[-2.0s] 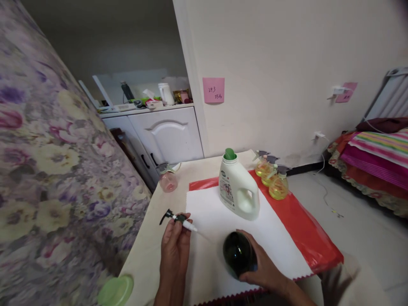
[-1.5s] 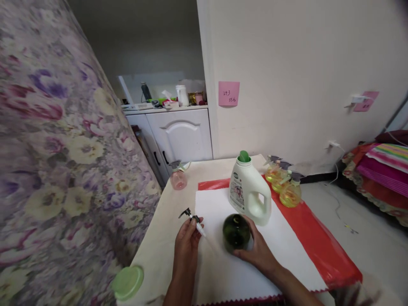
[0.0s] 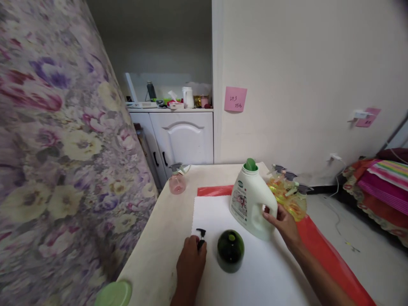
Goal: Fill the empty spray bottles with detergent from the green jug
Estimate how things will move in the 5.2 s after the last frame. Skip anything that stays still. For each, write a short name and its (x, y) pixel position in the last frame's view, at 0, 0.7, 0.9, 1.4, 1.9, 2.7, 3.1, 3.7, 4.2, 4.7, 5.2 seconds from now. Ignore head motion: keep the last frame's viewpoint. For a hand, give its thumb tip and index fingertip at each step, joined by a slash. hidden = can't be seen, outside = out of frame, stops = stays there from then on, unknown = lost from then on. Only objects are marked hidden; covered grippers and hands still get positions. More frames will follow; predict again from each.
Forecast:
pale green detergent jug: (252, 201) (267, 204) (273, 205) (306, 262) (306, 263) (309, 257) (313, 258) (316, 258) stops
left hand: (202, 243)/(202, 244) (200, 247)/(199, 237) (208, 245)/(209, 236) (228, 253)/(227, 233) (236, 250)/(237, 232) (235, 246)/(238, 235) stops

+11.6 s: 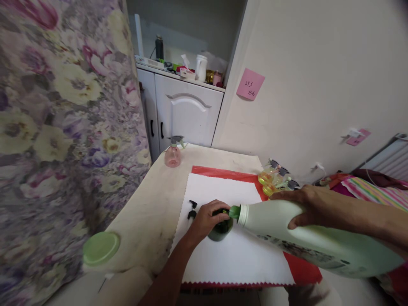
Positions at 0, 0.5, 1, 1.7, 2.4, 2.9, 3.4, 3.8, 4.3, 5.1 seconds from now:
pale green detergent jug: (307, 237) (307, 237) (307, 238) (308, 237) (300, 251) (281, 212) (245, 184) stops
dark green round bottle: (220, 225) (220, 225) (220, 225) (220, 225) (220, 225) (221, 224) (221, 222) (221, 222) (220, 222) (231, 241)
left hand: (229, 216)/(233, 211) (229, 216)/(233, 211) (228, 216)/(233, 212) (228, 216)/(233, 211) (228, 216)/(233, 211) (226, 215)/(231, 208) (224, 218)/(230, 207) (224, 219)/(227, 204) (213, 205)/(217, 201) (198, 214)/(193, 217)
right hand: (292, 223)/(271, 201) (293, 223)/(271, 203) (292, 222)/(271, 202) (293, 222)/(272, 202) (289, 238)/(274, 213) (287, 201)/(285, 184) (256, 187)/(264, 178) (264, 215)/(272, 205) (211, 237)/(228, 206) (226, 256)/(239, 224)

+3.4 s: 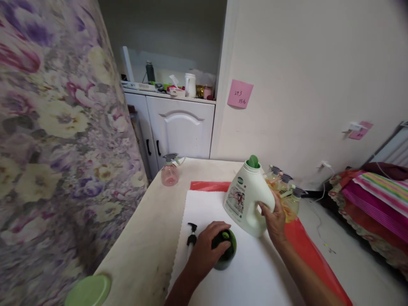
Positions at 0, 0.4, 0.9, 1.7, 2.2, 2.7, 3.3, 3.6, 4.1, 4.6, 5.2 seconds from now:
dark green round bottle: (224, 249) (224, 248) (224, 248) (239, 269) (239, 267) (240, 267) (242, 272) (255, 291) outside (276, 302) outside
black pump head with tube: (192, 237) (192, 237) (192, 237) (194, 237) (194, 232) (243, 239) (245, 252) (245, 264) (253, 279) (266, 266) (279, 274)
left hand: (227, 243)/(232, 229) (227, 244)/(229, 225) (213, 230)/(218, 222) (200, 239)/(194, 243) (201, 237)/(197, 243) (255, 249)/(238, 235) (257, 260)/(245, 246) (260, 278)/(243, 259) (271, 292)/(253, 270) (281, 281)/(265, 261) (294, 284)/(277, 269)
right hand: (260, 201)/(268, 189) (273, 233)/(281, 220) (215, 267)/(231, 226) (235, 290)/(246, 246) (234, 291)/(246, 244) (236, 294)/(247, 244) (238, 302)/(246, 248) outside/(254, 258) outside/(261, 267) outside/(269, 265) outside/(278, 272)

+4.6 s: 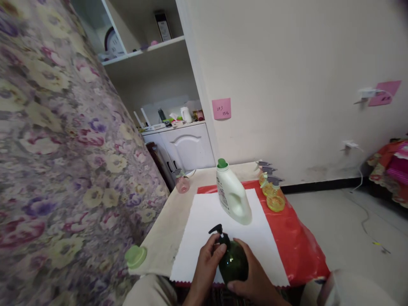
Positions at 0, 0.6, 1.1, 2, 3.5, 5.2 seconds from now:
black pump head with tube: (222, 236) (227, 241) (219, 239) (220, 242) (219, 245) (216, 247)
left hand: (225, 244)/(225, 235) (231, 244)/(230, 239) (223, 245)/(222, 237) (223, 248)/(221, 237) (228, 248)/(228, 244) (230, 249)/(228, 244)
right hand: (234, 286)/(234, 240) (239, 293)/(240, 245) (230, 293)/(230, 243) (232, 293)/(231, 244) unknown

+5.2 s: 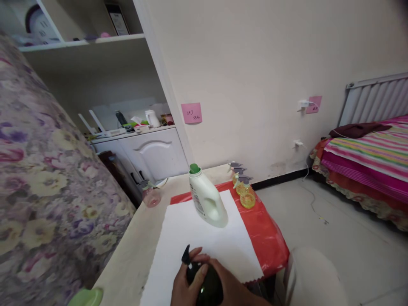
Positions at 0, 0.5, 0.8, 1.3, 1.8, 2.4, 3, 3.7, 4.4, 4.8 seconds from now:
dark green round bottle: (209, 286) (210, 286) (213, 293) (213, 296) (212, 295) (212, 300) (213, 304) (253, 217) (256, 213) (255, 213)
black pump head with tube: (191, 265) (191, 267) (191, 272) (189, 277) (191, 276) (194, 275) (195, 278) (256, 201) (256, 198) (255, 198)
left hand: (206, 263)/(205, 257) (207, 263)/(207, 257) (208, 273)/(212, 259) (208, 277)/(211, 262) (210, 276)/(212, 265) (209, 268)/(211, 263) (214, 278)/(217, 270) (193, 259)/(190, 249) (194, 265)/(194, 254) (194, 265)/(195, 255)
right hand: outside/(199, 260) outside/(198, 261) outside/(195, 272) outside/(195, 275) outside/(196, 272) outside/(201, 273) outside/(197, 275) (246, 226)/(259, 207) (250, 220)/(262, 206) (248, 220)/(263, 206)

